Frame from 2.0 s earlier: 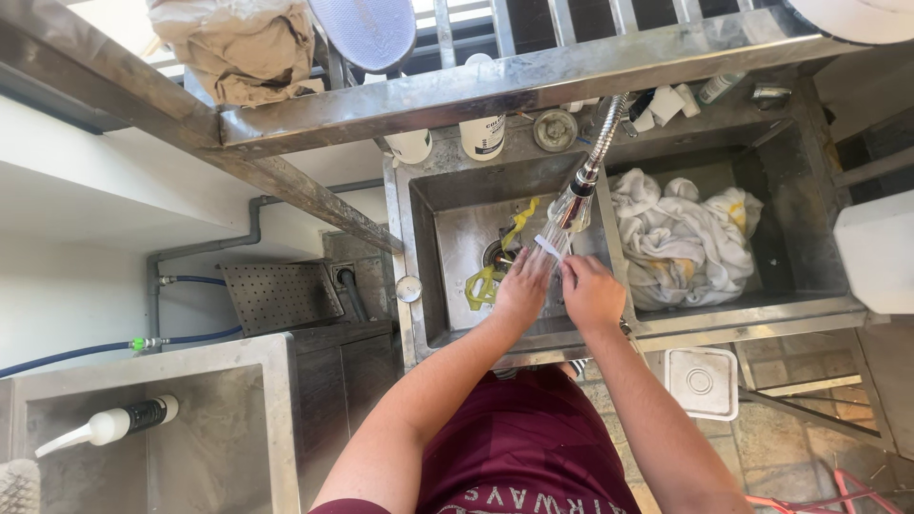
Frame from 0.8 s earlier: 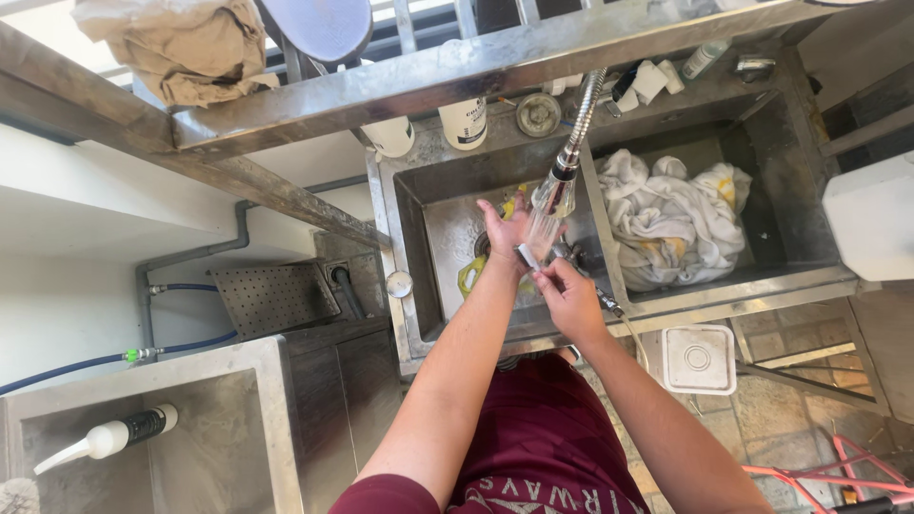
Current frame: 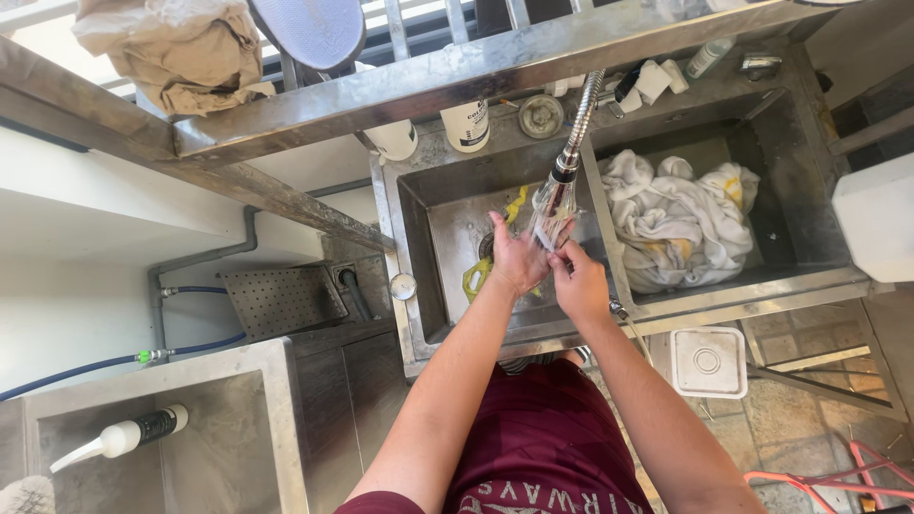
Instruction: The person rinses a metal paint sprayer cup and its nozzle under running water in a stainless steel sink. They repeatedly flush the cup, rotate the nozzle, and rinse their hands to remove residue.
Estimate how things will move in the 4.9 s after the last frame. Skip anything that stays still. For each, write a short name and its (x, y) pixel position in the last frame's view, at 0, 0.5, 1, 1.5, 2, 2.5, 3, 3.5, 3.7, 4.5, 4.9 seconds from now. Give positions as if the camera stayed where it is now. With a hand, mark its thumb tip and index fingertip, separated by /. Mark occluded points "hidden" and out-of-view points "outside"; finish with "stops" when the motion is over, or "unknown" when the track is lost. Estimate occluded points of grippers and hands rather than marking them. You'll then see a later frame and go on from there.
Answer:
small white cleaning brush: (547, 244) (530, 246) (544, 250) (556, 242) (563, 241) (568, 236) (559, 240) (550, 242) (548, 240) (561, 244) (539, 249)
left hand: (486, 213)/(556, 209) (547, 260)/(553, 234) (534, 298)/(549, 243) (548, 290)/(560, 229) (543, 240)/(545, 239) (546, 234)/(549, 234) (539, 241)/(545, 243) (538, 235)/(541, 230) (538, 238)/(541, 238) (520, 231)/(529, 221) (471, 219)/(525, 205)
right hand: (548, 255)/(554, 256) (547, 255)/(552, 255) (548, 261)/(552, 261) (566, 253)/(568, 253) (566, 252)/(570, 245) (568, 248)/(572, 244) (559, 257)/(563, 255) (556, 259)/(559, 254) (554, 257)/(558, 251) (564, 249)/(561, 252) (549, 256)/(554, 256)

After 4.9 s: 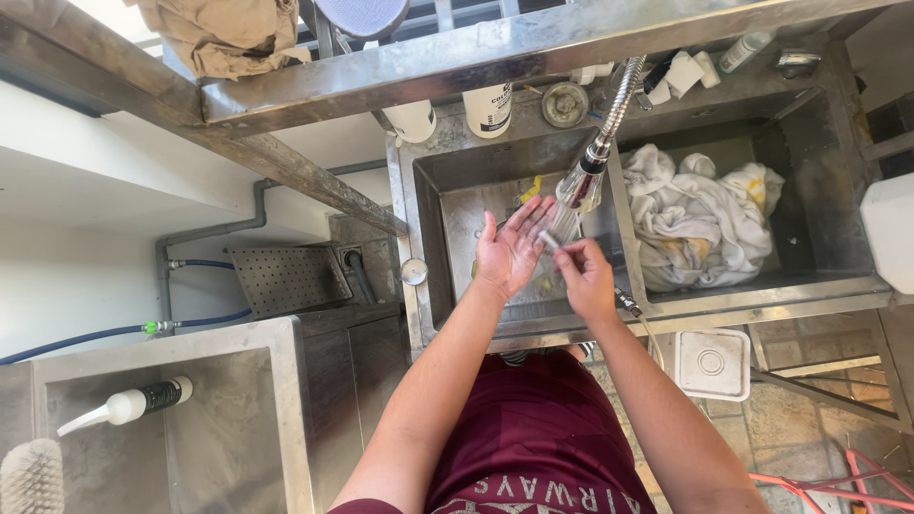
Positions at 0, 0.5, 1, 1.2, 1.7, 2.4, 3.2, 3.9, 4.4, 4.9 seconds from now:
small white cleaning brush: (551, 243) (559, 230) (553, 249) (579, 232) (578, 249) (589, 228) (547, 222) (510, 217) (526, 224) (551, 272)
left hand: (484, 208)/(540, 197) (460, 212)/(541, 201) (472, 212)/(555, 203) (487, 214)/(568, 214) (498, 216)/(571, 208) (521, 226)/(577, 220) (517, 221)/(579, 228) (524, 215)/(527, 209) (527, 224)/(530, 212) (560, 231)/(566, 220)
right hand: (561, 250)/(566, 250) (563, 242)/(568, 250) (563, 254)/(568, 259) (579, 238)/(584, 248) (548, 237)/(552, 226) (569, 213)/(565, 218) (563, 222)/(581, 223) (546, 248)/(550, 211) (538, 253)/(538, 219) (567, 249)/(552, 239)

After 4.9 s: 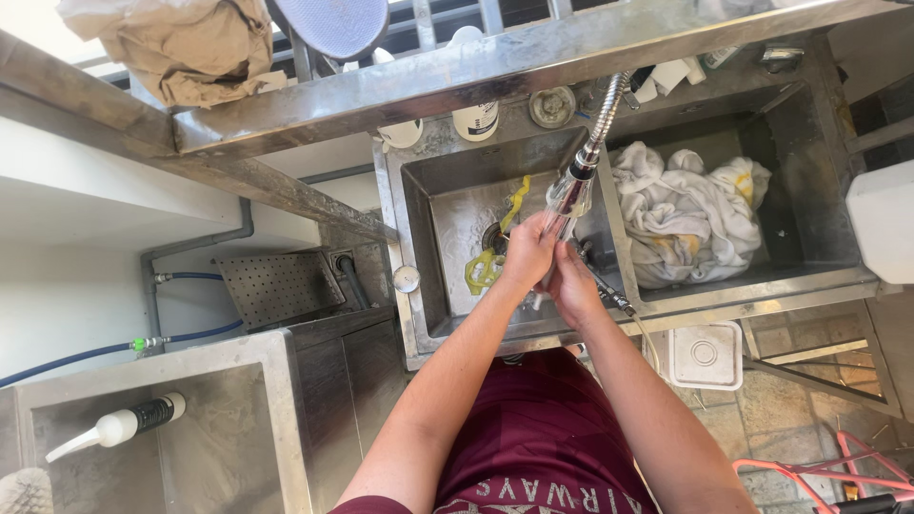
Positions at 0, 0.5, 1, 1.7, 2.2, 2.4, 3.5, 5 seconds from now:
small white cleaning brush: (546, 271) (600, 263) (576, 251) (609, 137) hidden hidden hidden hidden
metal paint spray gun with cup: (601, 284) (601, 284) (601, 284) (601, 284) (601, 284) (601, 284) (601, 284) (576, 265)
left hand: (553, 230)/(558, 219) (543, 208)/(542, 231) (540, 206)/(545, 210) (489, 242)/(493, 226) (498, 229)/(493, 201) (539, 232)/(530, 203) (502, 225)/(554, 208) (574, 260)/(563, 224)
right hand: (560, 248)/(545, 239) (588, 271)/(584, 247) (576, 276)/(574, 251) (607, 142)/(615, 135) (580, 208)/(573, 205) (559, 237)/(554, 228) (554, 233)/(553, 221) (557, 302)/(563, 284)

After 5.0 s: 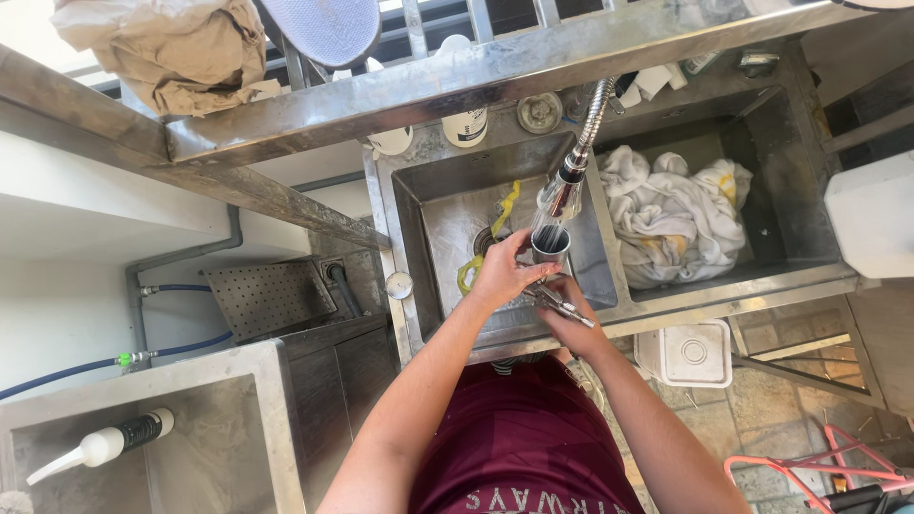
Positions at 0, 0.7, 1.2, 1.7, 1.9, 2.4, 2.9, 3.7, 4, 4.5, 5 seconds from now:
metal paint spray gun with cup: (550, 280) (537, 276) (539, 279) (534, 281) (539, 277) (556, 265) (548, 268) (550, 274) (550, 274) (540, 288) (573, 278)
left hand: (557, 269)/(546, 233) (496, 237)/(513, 244) (472, 247)/(474, 242) (475, 256)/(481, 256) (522, 328)/(524, 312) (549, 323)/(547, 311) (545, 325)/(547, 322) (534, 316)/(538, 308) (488, 290)/(493, 286) (487, 254)/(493, 253) (497, 256)/(504, 254)
right hand: (541, 311)/(548, 293) (521, 295)/(522, 301) (522, 292)/(525, 300) (521, 296)/(521, 299) (523, 290)/(525, 299) (545, 260)/(532, 274) (531, 275)/(528, 280) (528, 276)/(533, 291) (529, 278)/(531, 287) (526, 303)/(530, 311) (571, 318)/(581, 307)

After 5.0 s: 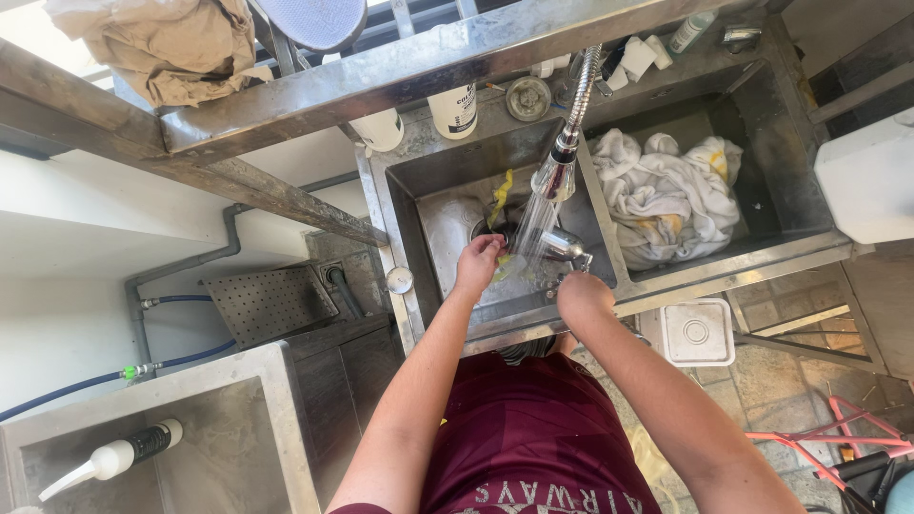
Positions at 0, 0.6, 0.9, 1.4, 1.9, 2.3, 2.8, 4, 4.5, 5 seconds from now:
metal paint spray gun with cup: (574, 258) (540, 261) (535, 253) (536, 253) (540, 251) (540, 261) (571, 255) (541, 254) (550, 262) (554, 262)
left hand: (496, 241)/(503, 239) (472, 247)/(479, 245) (465, 259)/(473, 258) (460, 265)/(467, 265) (459, 269)/(466, 268) (462, 271)/(468, 269) (465, 266)/(470, 263) (483, 245)/(489, 240) (478, 264)/(479, 260) (478, 273)/(474, 262)
right hand: (574, 298)/(584, 287) (530, 281)/(538, 290) (521, 270)/(527, 279) (522, 269)/(529, 281) (527, 270)/(532, 276) (534, 281)/(539, 279) (573, 292)/(573, 281) (529, 278)/(537, 278) (557, 288)/(560, 284) (546, 290)/(554, 276)

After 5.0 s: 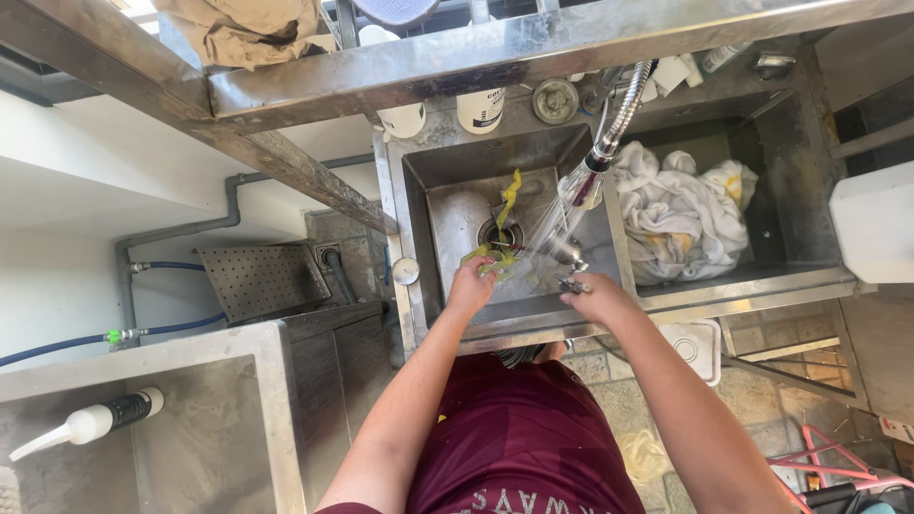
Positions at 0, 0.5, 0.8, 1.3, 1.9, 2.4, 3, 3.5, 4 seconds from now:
metal paint spray gun with cup: (571, 270) (564, 266) (558, 259) (560, 262) (538, 268) (532, 266) (528, 265) (518, 254) (551, 270)
left hand: (493, 272)/(490, 262) (500, 257)/(503, 247) (518, 263)/(523, 248) (524, 272)/(524, 252) (517, 274)/(513, 257) (515, 272)/(509, 261) (512, 273)/(508, 261) (482, 277)/(479, 276) (477, 282)/(475, 274)
right hand: (561, 297)/(569, 284) (543, 282)/(547, 284) (541, 277)/(543, 274) (540, 280)/(542, 268) (523, 285)/(522, 276) (520, 283)/(521, 285) (515, 283)/(516, 284) (522, 284)/(526, 282) (549, 296)/(556, 289)

